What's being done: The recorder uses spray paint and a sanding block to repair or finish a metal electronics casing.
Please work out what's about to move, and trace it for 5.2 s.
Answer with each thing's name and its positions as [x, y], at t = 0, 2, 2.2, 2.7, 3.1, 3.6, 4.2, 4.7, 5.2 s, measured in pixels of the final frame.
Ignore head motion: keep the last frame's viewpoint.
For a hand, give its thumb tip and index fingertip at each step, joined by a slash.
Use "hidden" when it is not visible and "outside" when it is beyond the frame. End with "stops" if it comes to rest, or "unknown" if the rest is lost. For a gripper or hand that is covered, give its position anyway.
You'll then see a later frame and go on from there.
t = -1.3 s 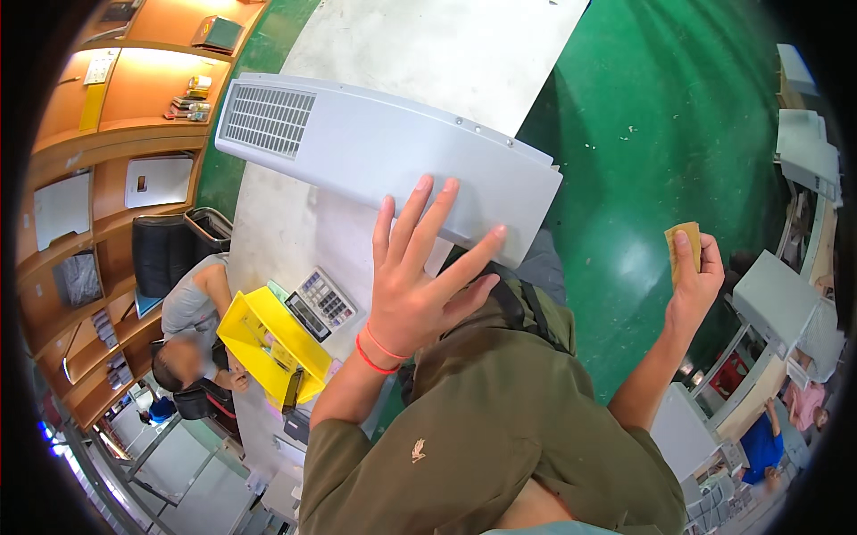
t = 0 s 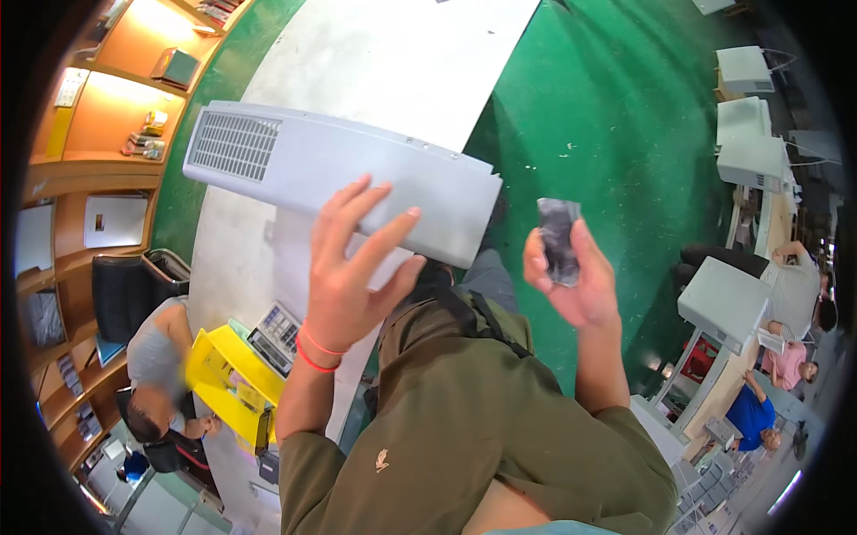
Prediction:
sanding block (folded yellow and dark gray sandpaper): [560, 241] [499, 244] [490, 241] [478, 237] [466, 260] [455, 257] [493, 250] [492, 244] [472, 242]
left hand: [397, 259]/[411, 216] [425, 118]/[394, 124] [427, 118]/[397, 123] [421, 115]/[391, 120] [393, 134]/[367, 145] [395, 133]/[368, 144] [420, 126]/[394, 129] [433, 131]/[406, 133] [414, 126]/[388, 130]
right hand: [580, 223]/[541, 209] [493, 267]/[466, 233] [485, 265]/[459, 232] [479, 262]/[447, 230] [470, 274]/[451, 244] [457, 273]/[445, 247] [496, 261]/[463, 243] [516, 250]/[473, 235] [487, 257]/[451, 237]

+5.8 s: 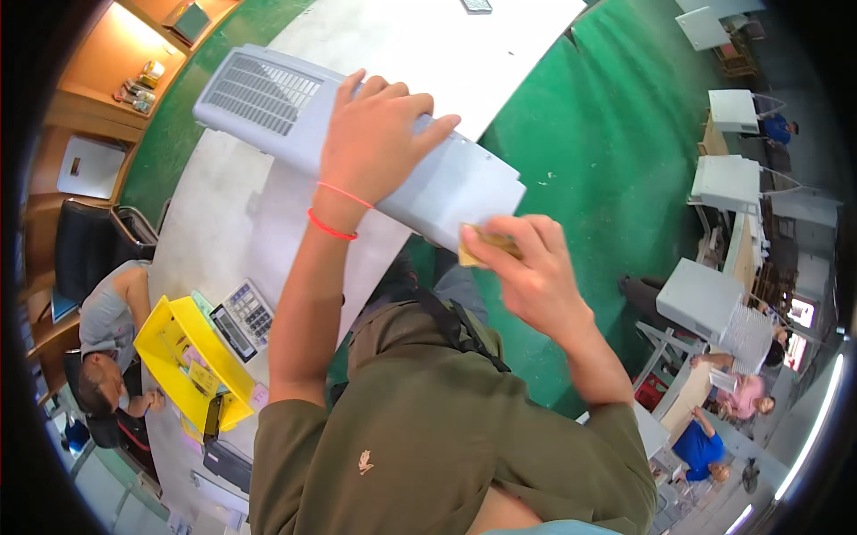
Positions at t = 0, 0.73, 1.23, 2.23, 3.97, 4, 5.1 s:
sanding block (folded yellow and dark gray sandpaper): [486, 245] [473, 232] [478, 237] [495, 252] [480, 254] [471, 245] [468, 245]
right hand: [497, 260]/[471, 236] [493, 253]/[462, 226] [491, 251]/[463, 227] [505, 263]/[475, 241] [481, 256]/[461, 234] stops

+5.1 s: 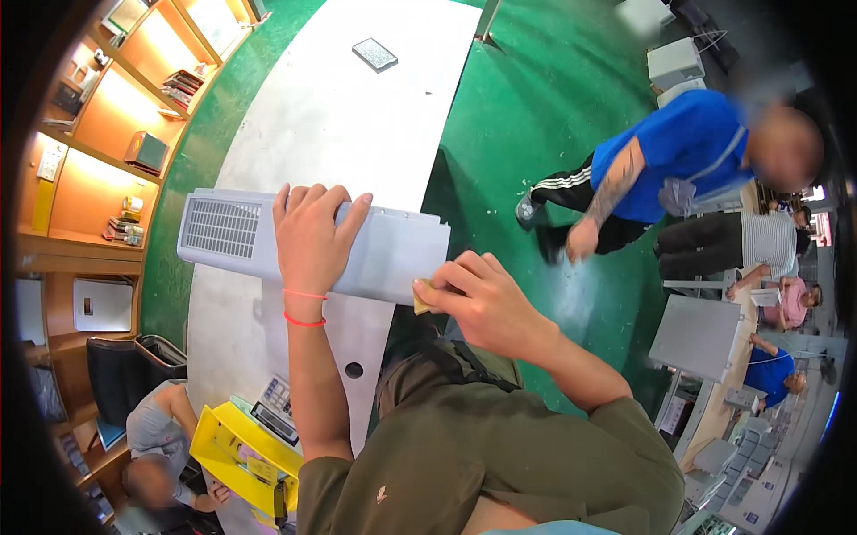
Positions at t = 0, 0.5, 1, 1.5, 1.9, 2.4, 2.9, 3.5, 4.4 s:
sanding block (folded yellow and dark gray sandpaper): [428, 294] [413, 290] [459, 285] [448, 283] [460, 261] [456, 259] [441, 272] [442, 293] [452, 293]
left hand: [366, 198]/[344, 209] [355, 199]/[336, 212] [372, 198]/[350, 208] [388, 188]/[366, 195] [393, 178]/[373, 187] [397, 179]/[375, 188] [382, 189]/[362, 193] [374, 197]/[354, 206] [374, 195]/[352, 205]
right hand: [440, 303]/[414, 287] [428, 300]/[405, 287] [465, 299]/[438, 282] [466, 288]/[434, 275] [470, 267]/[435, 258] [468, 262]/[434, 259] [463, 277]/[425, 266] [462, 296]/[425, 285] [465, 298]/[429, 291]

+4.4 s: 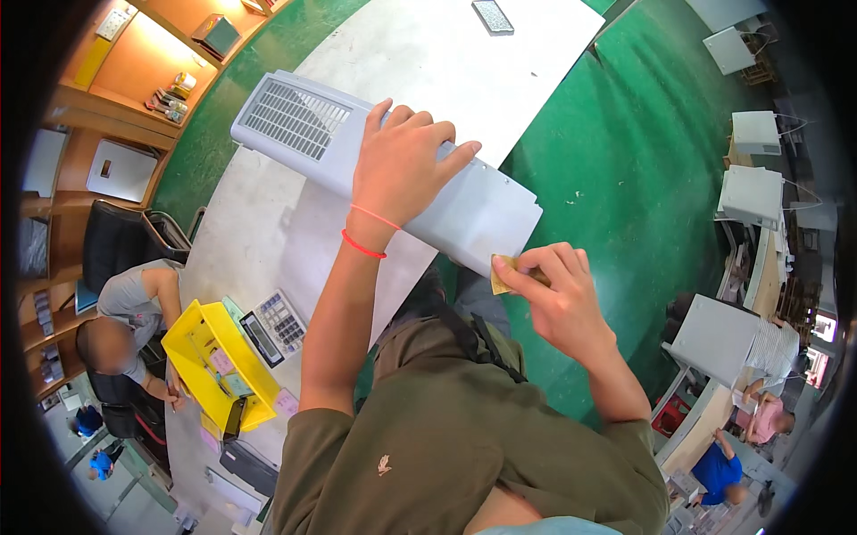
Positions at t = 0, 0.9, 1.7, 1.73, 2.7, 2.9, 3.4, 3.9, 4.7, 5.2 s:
sanding block (folded yellow and dark gray sandpaper): [513, 273] [506, 262] [516, 262] [513, 259] [503, 259] [497, 255] [509, 269] [512, 270] [504, 265] [493, 256]
right hand: [521, 282]/[494, 262] [517, 274]/[488, 252] [526, 266]/[494, 251] [526, 265]/[496, 250] [522, 270]/[493, 252] [515, 268]/[487, 250] [513, 277]/[491, 256] [518, 278]/[490, 256] [517, 274]/[491, 252] [514, 270]/[484, 247]

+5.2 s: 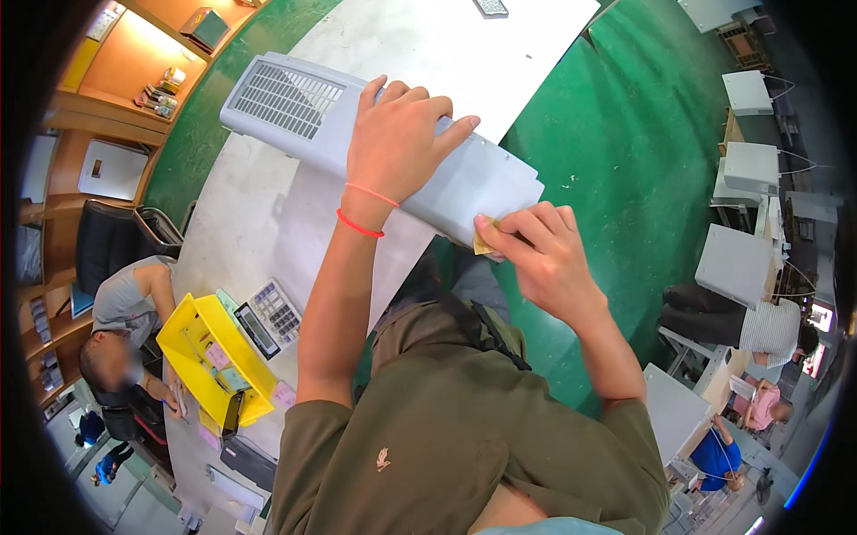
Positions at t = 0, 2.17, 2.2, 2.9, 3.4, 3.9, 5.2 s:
sanding block (folded yellow and dark gray sandpaper): [493, 235] [513, 247] [507, 243] [493, 235] [498, 238] [512, 247] [498, 242]

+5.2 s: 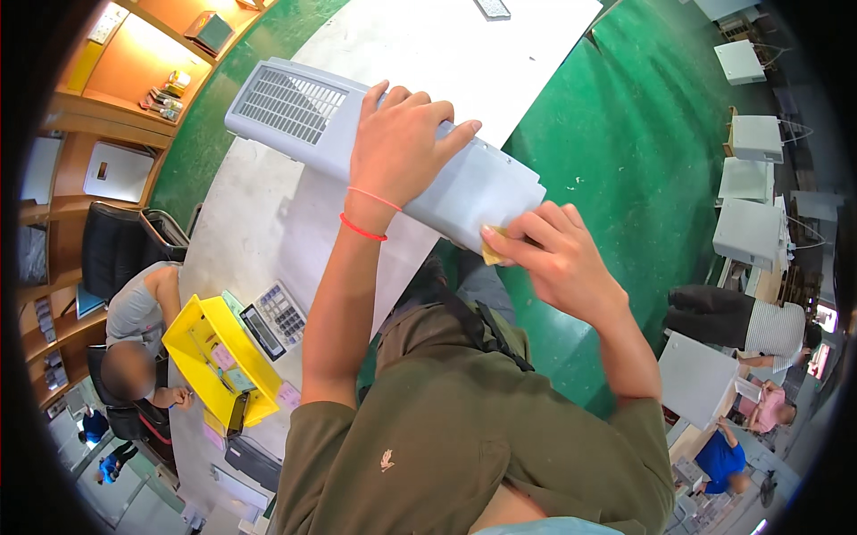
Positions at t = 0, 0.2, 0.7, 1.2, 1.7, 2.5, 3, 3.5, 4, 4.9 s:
sanding block (folded yellow and dark gray sandpaper): [501, 245] [499, 241] [511, 247] [517, 249] [507, 245] [506, 244] [501, 239] [565, 221] [568, 226] [591, 215]
left hand: [471, 126]/[441, 127] [472, 125]/[440, 127] [473, 125]/[441, 126] [473, 126]/[442, 126] [472, 125]/[440, 127] [472, 124]/[440, 127] [470, 124]/[439, 127] [470, 126]/[440, 127] [467, 114]/[456, 103] [556, 198]/[537, 150]
right hand: [523, 254]/[489, 235] [519, 254]/[489, 235] [525, 254]/[494, 237] [527, 258]/[496, 239] [526, 252]/[492, 235] [528, 254]/[492, 235] [522, 249]/[485, 230] [586, 209]/[545, 206] [599, 209]/[551, 194] [596, 234]/[605, 194]

